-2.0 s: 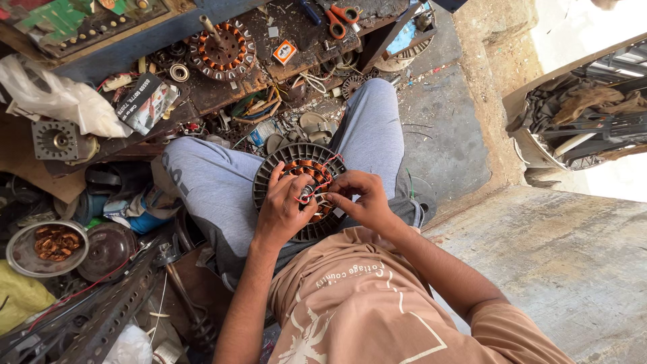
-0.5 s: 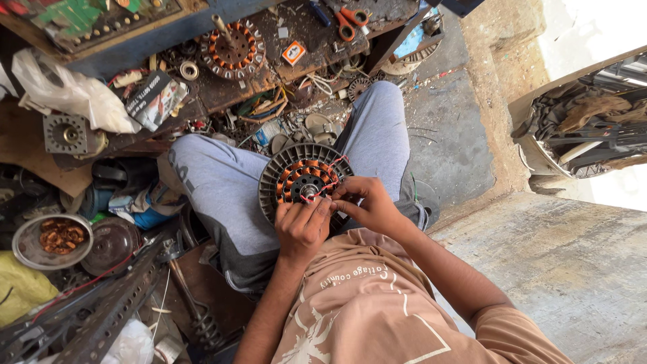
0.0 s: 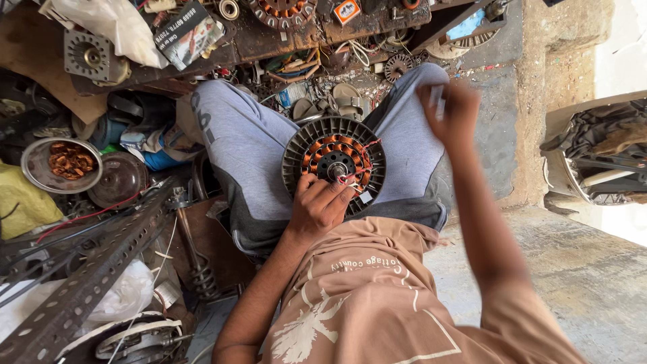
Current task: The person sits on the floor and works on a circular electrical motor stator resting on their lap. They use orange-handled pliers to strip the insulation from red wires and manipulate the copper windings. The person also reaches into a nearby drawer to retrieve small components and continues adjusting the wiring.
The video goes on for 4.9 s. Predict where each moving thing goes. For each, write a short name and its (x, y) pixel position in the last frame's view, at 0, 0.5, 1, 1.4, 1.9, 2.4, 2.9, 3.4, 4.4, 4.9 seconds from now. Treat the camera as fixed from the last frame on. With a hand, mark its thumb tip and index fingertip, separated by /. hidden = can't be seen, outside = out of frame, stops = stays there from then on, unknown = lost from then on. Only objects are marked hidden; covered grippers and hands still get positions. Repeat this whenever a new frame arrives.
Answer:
round motor stator with copper windings: (335, 166) (340, 166) (339, 168) (338, 170) (343, 159) (345, 155) (347, 152) stops
orange-handled scissors: (409, 3) (417, 105) (426, 210) (410, 222) (413, 218) (383, 209) (383, 205) (383, 201) (381, 205) (382, 199)
left hand: (347, 191)/(351, 188) (354, 195)/(356, 191) (360, 190)/(360, 186) (359, 190)/(357, 186) (362, 183)/(360, 182) (364, 183)/(363, 177) (364, 179)/(366, 173) (363, 176)/(366, 172) (360, 176)/(366, 170) (368, 175)/(368, 168)
right hand: (422, 89)/(433, 96) (410, 1)/(421, 1) (424, 223)/(418, 198) (412, 239)/(409, 213) (416, 234)/(414, 208) (383, 230)/(383, 205) (380, 229)/(376, 216) (382, 220)/(380, 205) (381, 222)/(385, 207) (380, 217)/(377, 206)

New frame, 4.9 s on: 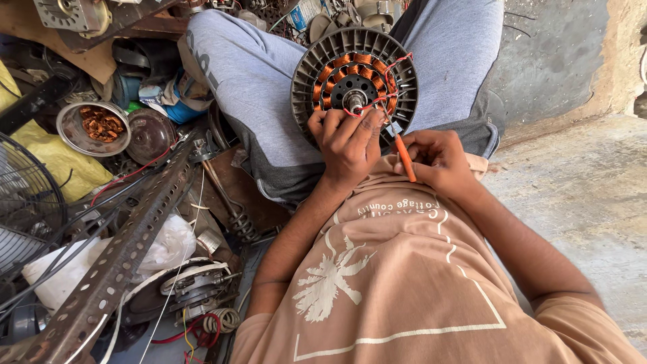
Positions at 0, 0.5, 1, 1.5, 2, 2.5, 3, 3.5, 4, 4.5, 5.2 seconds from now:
round motor stator with copper windings: (355, 89) (354, 92) (356, 91) (352, 91) (344, 91) (334, 93) (332, 93) (332, 91) (331, 94) (327, 93) (333, 93)
orange-handled scissors: (399, 145) (428, 118) (412, 93) (406, 97) hidden hidden hidden hidden hidden hidden hidden
left hand: (380, 117)/(380, 110) (379, 122)/(378, 114) (373, 124)/(375, 116) (378, 125)/(376, 118) (363, 121)/(373, 105) (364, 120)/(365, 104) (362, 119)/(367, 105) stops
right hand: (399, 164)/(395, 151) (426, 144)/(438, 120) (404, 129)/(413, 121) (397, 129)/(397, 124) (386, 117)/(384, 113) (378, 106)/(383, 107) (377, 110)/(376, 109) (375, 101)/(382, 104) (377, 116)/(369, 110) (394, 114)/(402, 124) (376, 105)/(384, 105)

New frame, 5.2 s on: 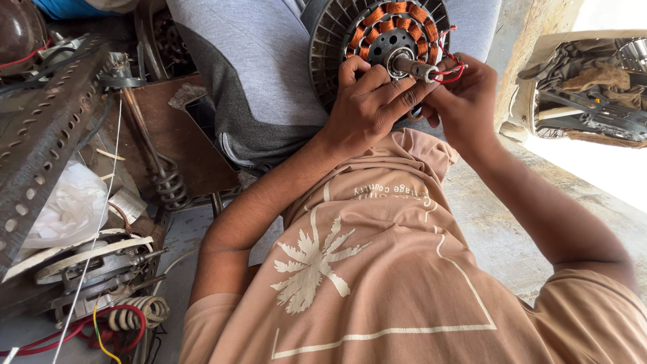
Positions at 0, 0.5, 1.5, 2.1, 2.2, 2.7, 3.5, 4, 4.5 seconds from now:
right hand: (423, 78)/(431, 82) (425, 95)/(423, 93) (430, 105)/(439, 91) (433, 94)/(435, 99) (430, 95)/(429, 104) (423, 100)/(426, 114) (426, 104)/(425, 108) (424, 99)/(422, 114) (425, 106)/(427, 114)

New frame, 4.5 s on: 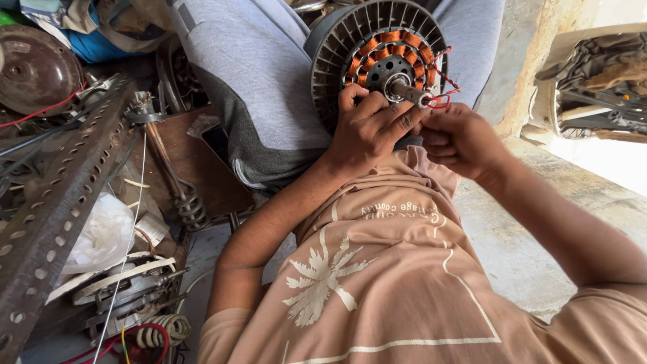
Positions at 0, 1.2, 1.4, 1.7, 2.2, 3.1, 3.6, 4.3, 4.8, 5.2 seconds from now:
right hand: (422, 120)/(425, 128) (420, 116)/(418, 127) (425, 110)/(430, 120) (415, 120)/(411, 119) (424, 112)/(426, 125) (420, 126)/(430, 120) (425, 121)/(433, 119) (426, 111)/(429, 124) (424, 113)/(424, 126) (422, 118)/(417, 126)

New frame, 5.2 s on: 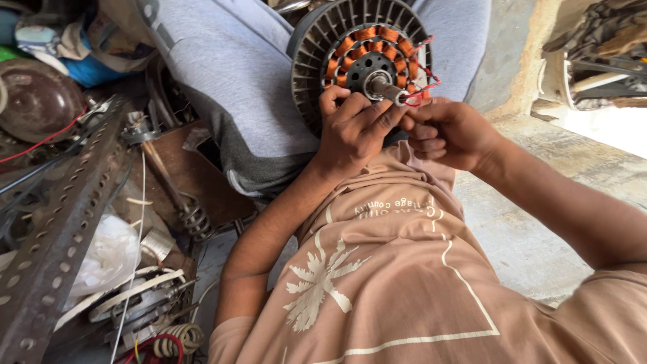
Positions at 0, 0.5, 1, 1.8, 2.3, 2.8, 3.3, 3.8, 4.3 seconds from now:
round motor stator with copper windings: (362, 67) (358, 70) (358, 71) (392, 67) (403, 69) (409, 68) (407, 69) (406, 67) (414, 65)
left hand: (388, 115)/(406, 98) (382, 116)/(407, 101) (381, 114)/(404, 101) (407, 107)/(426, 90) (416, 107)/(440, 87) (398, 107)/(415, 97) (414, 99)/(409, 96) (414, 98)/(409, 95) (406, 112)/(393, 106)
right hand: (408, 115)/(405, 123) (409, 116)/(406, 127) (409, 114)/(403, 121) (427, 110)/(423, 107) (425, 110)/(430, 104) (432, 114)/(436, 105) (437, 109)/(440, 102) (432, 108)/(437, 104) (419, 118)/(436, 95)

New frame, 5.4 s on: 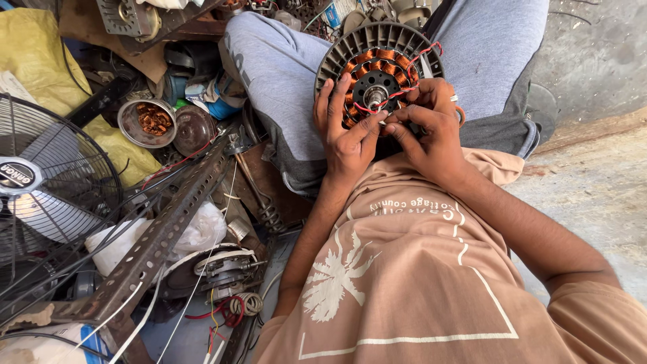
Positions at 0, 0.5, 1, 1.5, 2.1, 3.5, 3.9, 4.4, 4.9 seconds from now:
round motor stator with copper windings: (379, 87) (377, 90) (379, 85) (376, 84) (354, 97) (350, 108) (351, 108) (343, 114) (345, 111)
left hand: (379, 119)/(385, 113) (363, 127)/(368, 119) (358, 117)/(360, 109) (355, 120)/(355, 114) (348, 134)/(332, 119) (356, 134)/(348, 122) (355, 126)/(351, 116) (352, 124)/(346, 120) (350, 149)/(336, 139)
right hand: (388, 129)/(394, 118) (381, 136)/(385, 123) (373, 135)/(377, 124) (376, 134)/(376, 120) (378, 127)/(373, 118) (375, 130)/(370, 121) (374, 132)/(370, 121) (367, 134)/(371, 123) (364, 132)/(372, 119)

